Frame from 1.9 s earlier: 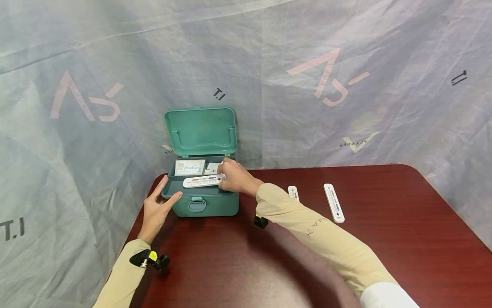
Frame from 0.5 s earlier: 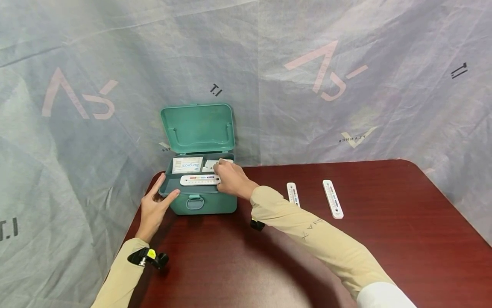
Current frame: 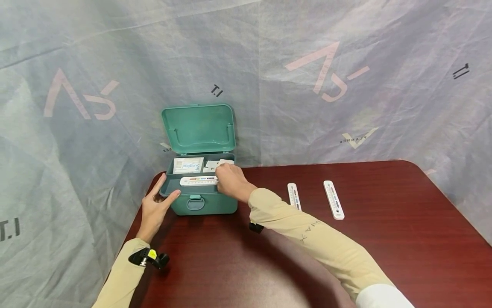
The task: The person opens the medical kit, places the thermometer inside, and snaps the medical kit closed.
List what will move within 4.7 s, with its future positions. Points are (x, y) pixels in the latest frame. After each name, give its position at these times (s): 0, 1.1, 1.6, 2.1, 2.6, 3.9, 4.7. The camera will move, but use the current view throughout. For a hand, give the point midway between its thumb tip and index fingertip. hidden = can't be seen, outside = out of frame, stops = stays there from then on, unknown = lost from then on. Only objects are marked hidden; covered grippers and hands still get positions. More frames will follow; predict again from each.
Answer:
right hand: (223, 182) (225, 176) (231, 176) (240, 179) (248, 181) (272, 188) (282, 190)

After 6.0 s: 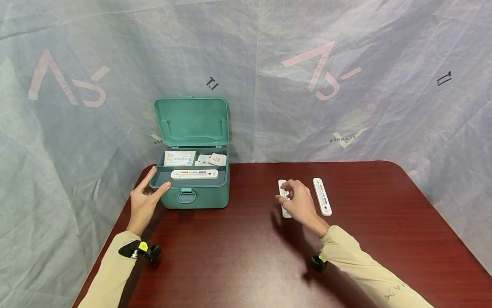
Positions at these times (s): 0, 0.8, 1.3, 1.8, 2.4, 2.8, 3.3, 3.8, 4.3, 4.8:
white thermometer case: (284, 198) (284, 198) (284, 198) (284, 198) (283, 197) (282, 195) (280, 195) (275, 190) (271, 188) (263, 181)
right hand: (280, 193) (283, 196) (284, 197) (286, 200) (286, 204) (287, 206) (288, 206) (287, 201) (283, 198) (277, 195)

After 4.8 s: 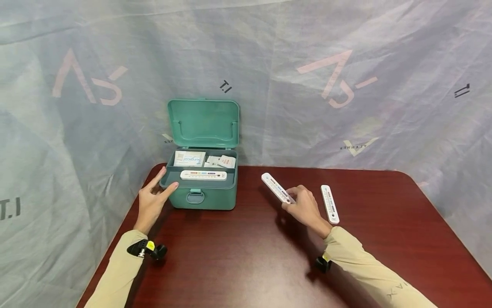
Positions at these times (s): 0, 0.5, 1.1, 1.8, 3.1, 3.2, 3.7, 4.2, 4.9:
white thermometer case: (278, 189) (270, 186) (265, 185) (259, 184) (242, 182) (241, 182) (234, 181) (227, 179) (216, 178)
right hand: (285, 200) (278, 197) (274, 195) (269, 195) (254, 192) (252, 192) (245, 189) (239, 186) (230, 181)

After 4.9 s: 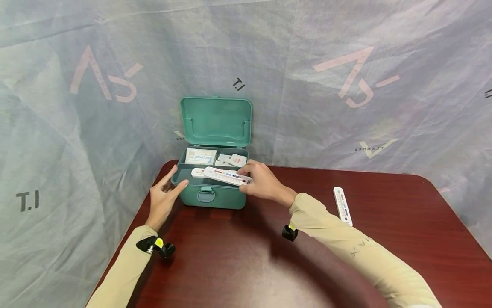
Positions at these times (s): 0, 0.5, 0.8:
white thermometer case: (228, 177) (220, 178) (217, 179)
right hand: (241, 180) (232, 180) (229, 179)

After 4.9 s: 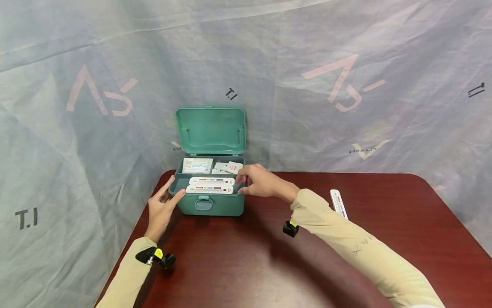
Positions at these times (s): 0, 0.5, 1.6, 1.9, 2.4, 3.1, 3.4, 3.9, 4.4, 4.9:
right hand: (238, 189) (253, 190) (280, 193) (285, 194) (296, 195) (307, 199) (311, 202) (316, 207) (323, 210) (329, 212)

